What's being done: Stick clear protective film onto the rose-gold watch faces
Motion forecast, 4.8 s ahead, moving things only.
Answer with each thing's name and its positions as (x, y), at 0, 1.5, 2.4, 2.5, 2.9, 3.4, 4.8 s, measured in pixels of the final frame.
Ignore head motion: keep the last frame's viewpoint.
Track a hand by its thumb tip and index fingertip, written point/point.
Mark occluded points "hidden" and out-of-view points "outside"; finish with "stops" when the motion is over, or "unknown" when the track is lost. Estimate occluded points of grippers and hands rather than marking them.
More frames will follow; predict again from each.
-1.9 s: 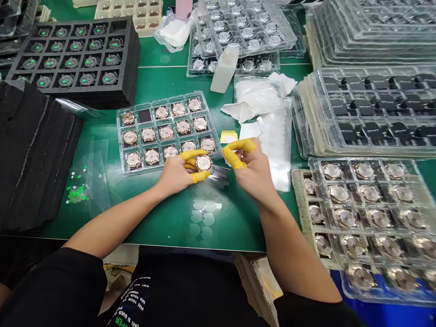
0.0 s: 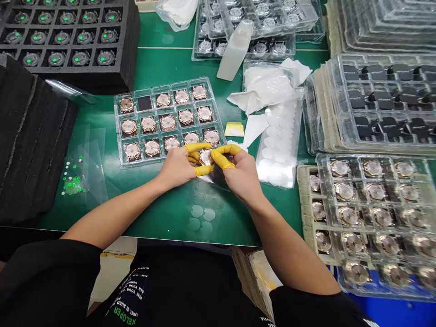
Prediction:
small yellow scraper card: (234, 130) (234, 134) (213, 156) (212, 157) (213, 161) (217, 157) (217, 157)
right hand: (211, 153)/(212, 156) (229, 136)/(236, 130) (228, 151)/(211, 155) (226, 151)/(208, 152) (223, 158)/(209, 160) (231, 156)/(215, 155) (223, 150)/(212, 157)

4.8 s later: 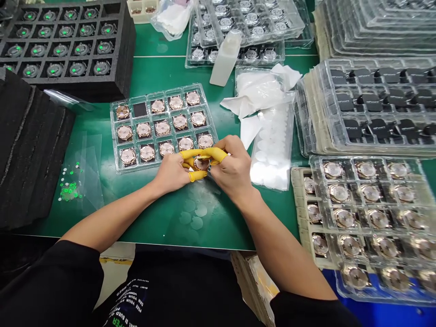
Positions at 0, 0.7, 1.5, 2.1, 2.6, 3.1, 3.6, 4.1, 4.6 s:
rose-gold watch case: (202, 163) (200, 157) (142, 109) stops
rose-gold watch case: (123, 112) (123, 112) (123, 112) (118, 107) (202, 160) (201, 160) (199, 162) (196, 163) (196, 164)
clear sheet of round protective films: (198, 205) (197, 203) (189, 215) (187, 210) (196, 204) (197, 202) (196, 204) stops
small yellow scraper card: (211, 161) (231, 141) (237, 137) stops
small white wiping cloth: (226, 155) (226, 155) (226, 155) (226, 155) (229, 156) (231, 156) (211, 162) stops
left hand: (204, 176)/(207, 155) (207, 172)/(205, 149) (202, 175)/(202, 167) (200, 167)/(203, 154) (208, 177)/(205, 151) (206, 173)/(203, 152) (204, 176)/(203, 154) stops
right hand: (216, 155)/(205, 162) (222, 143)/(230, 142) (141, 109)/(138, 104) (118, 111)/(119, 102) (197, 161)/(206, 149) (227, 156)/(228, 151) (203, 159)/(196, 159) (202, 159)/(202, 158) (200, 161)/(202, 159)

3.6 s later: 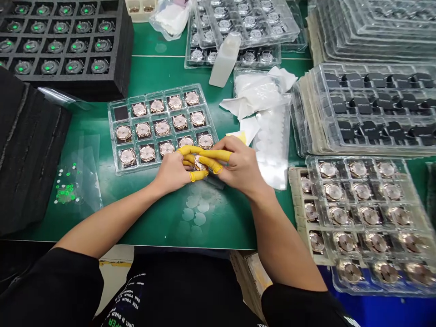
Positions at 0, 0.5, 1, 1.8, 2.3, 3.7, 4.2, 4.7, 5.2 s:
clear sheet of round protective films: (198, 205) (197, 206) (197, 207) (199, 207) (208, 206) stops
small white wiping cloth: (213, 163) (211, 161) (211, 164) (213, 160) hidden (232, 141) stops
right hand: (204, 160)/(198, 160) (203, 160)/(203, 159) (202, 162)/(203, 160) (203, 155)/(202, 154) (218, 160)/(218, 145) (204, 164)/(205, 162) (204, 164)/(205, 161) (203, 163)/(205, 160) (250, 129)/(247, 144)

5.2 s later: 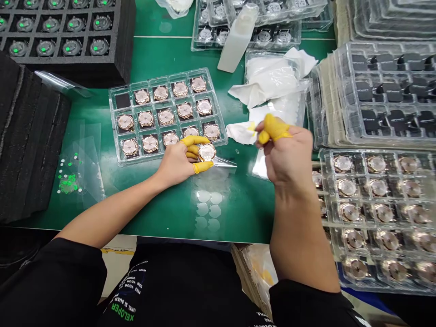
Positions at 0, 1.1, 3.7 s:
rose-gold watch case: (206, 152) (216, 120) hidden
clear plastic tray of watches: (166, 115) (166, 115) (379, 204)
clear sheet of round protective films: (209, 200) (199, 202) (199, 200)
left hand: (211, 166)/(208, 144) (216, 166)/(212, 134) (212, 158)/(204, 144)
right hand: (262, 117)/(257, 133) (212, 116)/(215, 110) outside

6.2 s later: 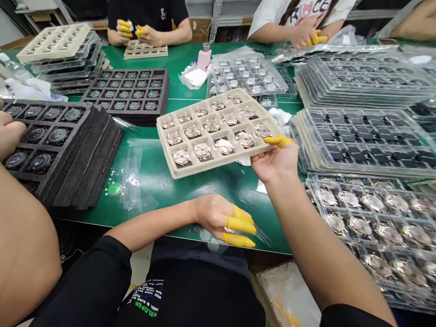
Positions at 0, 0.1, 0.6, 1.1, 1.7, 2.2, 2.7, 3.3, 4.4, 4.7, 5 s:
rose-gold watch case: (263, 131) (263, 131) (218, 123) (166, 136) (165, 141) (170, 147) (218, 198) (200, 192) (208, 164) stops
beige tray of watches: (216, 131) (215, 140) (203, 157) (198, 153) (196, 155) (206, 155) (207, 161) (176, 165) (177, 148) stops
clear sheet of round protective films: (221, 242) (227, 256) (228, 251) (230, 246) (230, 244) (229, 255) (222, 255) (219, 246) (232, 226) (232, 184) (229, 192)
left hand: (248, 251)/(251, 236) (253, 269)/(254, 259) outside/(253, 315) (255, 229)/(253, 223) (250, 223)/(251, 217) (251, 252)/(256, 237) (248, 256)/(252, 244) (126, 208)/(119, 214) (239, 214)/(243, 209) (218, 161)/(211, 155) (226, 173)/(226, 163)
right hand: (262, 134)/(260, 138) (267, 134)/(267, 135) (219, 116)/(221, 117) (161, 127)/(160, 125) (234, 160)/(242, 157) (237, 150)/(239, 154) (189, 127)/(189, 123) (148, 132)/(149, 133) (208, 173)/(210, 172) (247, 148)/(237, 145) (227, 164)/(233, 149)

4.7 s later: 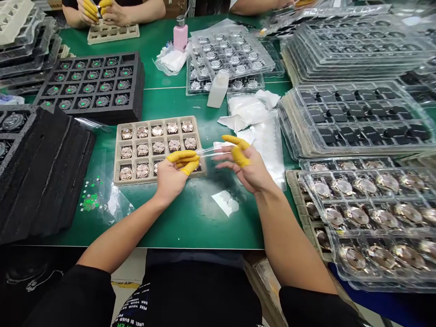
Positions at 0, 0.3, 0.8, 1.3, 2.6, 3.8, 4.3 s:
rose-gold watch case: (193, 162) (193, 162) (193, 162) (195, 165) (210, 176) (209, 174) (206, 170)
clear sheet of round protective films: (219, 186) (216, 195) (218, 224) (220, 221) (202, 216) (195, 212) (201, 214)
small white wiping cloth: (221, 146) (221, 146) (221, 146) (221, 146) (222, 149) (233, 62) (218, 168)
left hand: (201, 162)/(194, 154) (211, 175)/(211, 162) (227, 211)/(236, 208) (220, 210)/(234, 211) (214, 187)/(211, 168) (212, 185)/(211, 167) (213, 182)/(209, 164)
right hand: (231, 145)/(222, 139) (212, 165)/(218, 145) (203, 157)/(204, 156) (195, 166)/(198, 163) (220, 147)/(221, 143) (218, 56)/(229, 55) (208, 167)/(207, 168)

